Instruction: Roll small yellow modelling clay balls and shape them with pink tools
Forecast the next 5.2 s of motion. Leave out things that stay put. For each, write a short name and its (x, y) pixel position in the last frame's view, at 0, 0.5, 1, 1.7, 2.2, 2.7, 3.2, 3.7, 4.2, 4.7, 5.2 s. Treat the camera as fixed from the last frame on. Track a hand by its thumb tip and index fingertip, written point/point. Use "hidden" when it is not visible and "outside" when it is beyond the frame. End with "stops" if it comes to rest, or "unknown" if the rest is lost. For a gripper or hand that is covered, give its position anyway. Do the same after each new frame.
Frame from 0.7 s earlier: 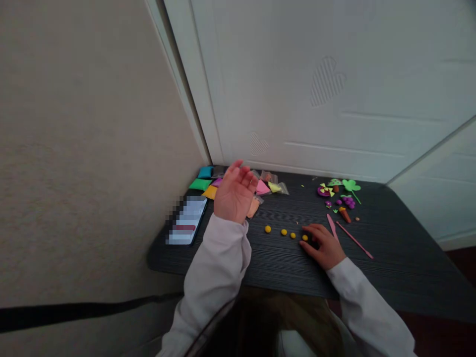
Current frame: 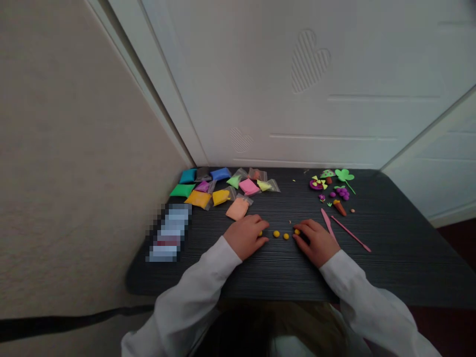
yellow clay ball: (260, 233) hidden hidden (262, 224) (262, 219) stops
yellow clay ball: (276, 234) (276, 234) (276, 234) (277, 232) (278, 216) (272, 218) stops
yellow clay ball: (286, 236) (286, 235) (282, 224) stops
tiny peach clay piece: (290, 223) hidden hidden hidden hidden hidden hidden (289, 220) (290, 217) (286, 233) (268, 228)
left hand: (267, 239)/(270, 228) (270, 232)/(271, 227) (268, 225)/(271, 219) (265, 228)/(262, 223) (264, 223)/(264, 217) (262, 223)/(264, 214) (257, 218)/(258, 210) (255, 217)/(258, 211) (258, 218)/(261, 212) (284, 232)/(289, 233) (266, 226)/(268, 228)
right hand: (297, 235)/(293, 226) (288, 239)/(286, 234) (284, 229)/(281, 221) (277, 235)/(276, 230) (280, 220)/(279, 216) (277, 224)/(277, 215) (281, 228)/(281, 225) (293, 220)/(289, 219) (292, 218)/(289, 219) (296, 238)/(290, 228) (356, 212)/(355, 208)

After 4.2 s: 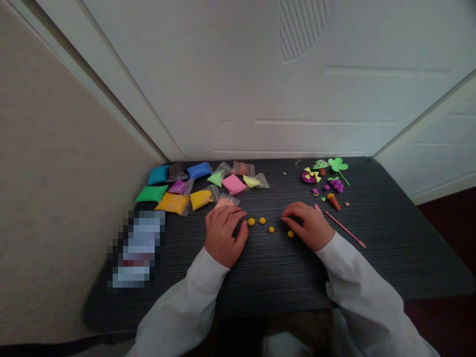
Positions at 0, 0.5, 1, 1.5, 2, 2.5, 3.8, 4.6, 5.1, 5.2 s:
tiny peach clay piece: (282, 218) (279, 243) (258, 237) (252, 240) (248, 238) (251, 239) hidden hidden hidden hidden
small peach clay ball: (347, 204) (347, 204) (347, 204) (287, 218) (283, 219) stops
left hand: (246, 224)/(249, 217) (277, 244)/(282, 243) (255, 236)/(257, 237) (251, 241)/(252, 241) (247, 238)/(251, 240) (251, 241)/(252, 237) (251, 244)/(253, 245) (250, 249)/(247, 250) (245, 242)/(248, 248) (244, 241)/(247, 248)
right hand: (285, 220)/(282, 221) (291, 250)/(284, 239) (349, 205)/(348, 200) (289, 220)/(287, 217) (285, 222)/(282, 217) (305, 237)/(298, 226) (299, 250)/(292, 242) stops

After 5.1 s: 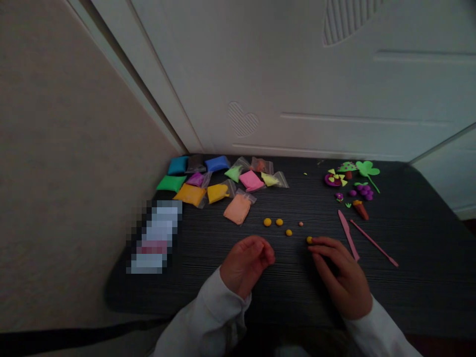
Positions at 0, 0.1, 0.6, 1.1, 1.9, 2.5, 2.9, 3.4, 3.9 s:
tiny peach clay piece: hidden hidden (268, 251) (270, 249) (269, 250) (268, 250) (275, 258) (287, 260) (302, 267)
left hand: (263, 242)/(266, 249) (262, 242)/(265, 250) (268, 243)/(271, 253) (270, 245)/(271, 249) (266, 245)/(268, 251) (267, 247)/(271, 253) (276, 253)/(281, 261) (259, 232)/(272, 238) (254, 233)/(263, 238)
right hand: (317, 259)/(310, 250) (317, 259)/(310, 250) (275, 258)/(271, 243) (284, 264)/(283, 252) (284, 263)/(282, 251) (282, 262)/(280, 250) (281, 261)/(278, 250) (292, 262)/(291, 257) (303, 283)/(306, 266)

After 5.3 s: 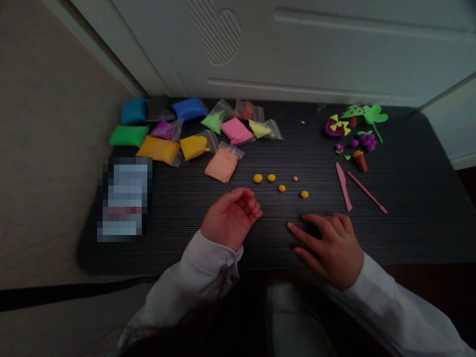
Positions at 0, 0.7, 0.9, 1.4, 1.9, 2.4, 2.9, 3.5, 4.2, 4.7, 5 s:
tiny peach clay piece: (288, 225) (290, 220) (291, 222) (288, 221) (289, 223) (290, 219) (299, 214) (293, 219) stops
pink plastic clay knife: (344, 186) (344, 186) (344, 186) (344, 186) (344, 186) (344, 186) (344, 186) (344, 186) (342, 182) (315, 221) (309, 228)
right hand: (299, 247)/(291, 223) (299, 248)/(292, 220) (303, 246)/(296, 217) (301, 243)/(291, 221) (301, 247)/(291, 223) (301, 244)/(291, 221) (301, 230)/(299, 212) (303, 229)/(296, 214) (342, 186)/(343, 187) (320, 234)/(315, 226) (312, 236)/(307, 228)

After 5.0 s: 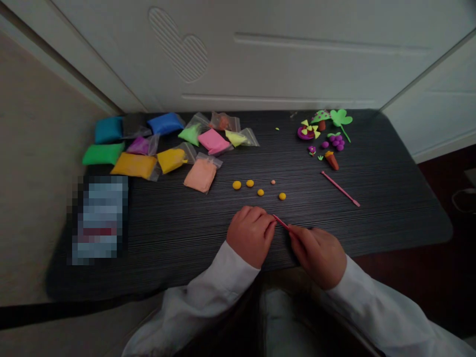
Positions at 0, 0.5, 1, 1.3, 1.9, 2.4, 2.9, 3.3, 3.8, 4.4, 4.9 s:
tiny peach clay piece: (274, 220) (275, 219) (275, 219) (275, 220) (276, 223) (276, 226) (288, 242) (304, 263) (339, 311) (324, 297) (313, 287)
pink plastic clay knife: (289, 228) (286, 228) (288, 229) (316, 211) (318, 201) stops
left hand: (275, 222)/(276, 222) (276, 223)/(276, 221) (276, 222)/(276, 220) (275, 222)/(275, 223) (272, 223)/(271, 215) (272, 228)/(269, 219) (265, 222)/(268, 218) (266, 237)/(274, 236) (339, 338)/(343, 319) (323, 314)/(328, 313) (306, 291)/(311, 295)
right hand: (293, 236)/(289, 228) (291, 236)/(287, 231) (291, 237)/(288, 233) (318, 221)/(314, 210) (291, 230)/(284, 216) (278, 233)/(271, 223) (295, 232)/(293, 232) (329, 264)/(322, 267) (343, 329)/(338, 325) (329, 321)/(321, 315) (315, 302)/(313, 290)

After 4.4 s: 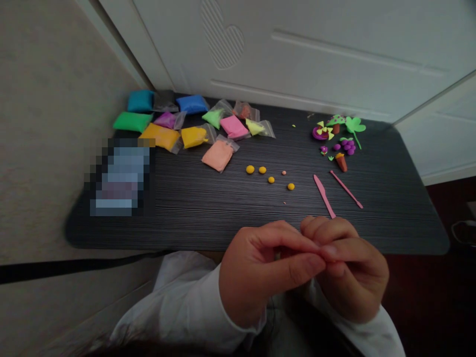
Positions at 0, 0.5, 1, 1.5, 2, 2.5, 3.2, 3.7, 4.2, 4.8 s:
tiny peach clay piece: (327, 255) (317, 248) (312, 240) (309, 239) (307, 237) (309, 239) (290, 225) hidden hidden hidden
left hand: (326, 266)/(332, 261) (311, 251)/(317, 251) (311, 249)/(316, 238) (308, 248)/(314, 235) (302, 246)/(310, 238) (303, 249)/(309, 235) (242, 199)/(246, 199) stops
right hand: (332, 271)/(327, 258) (320, 258)/(322, 241) (318, 246)/(318, 240) (315, 247)/(315, 237) (313, 247)/(315, 231) (313, 247)/(313, 236) (295, 229)/(290, 222) (300, 241)/(293, 223) stops

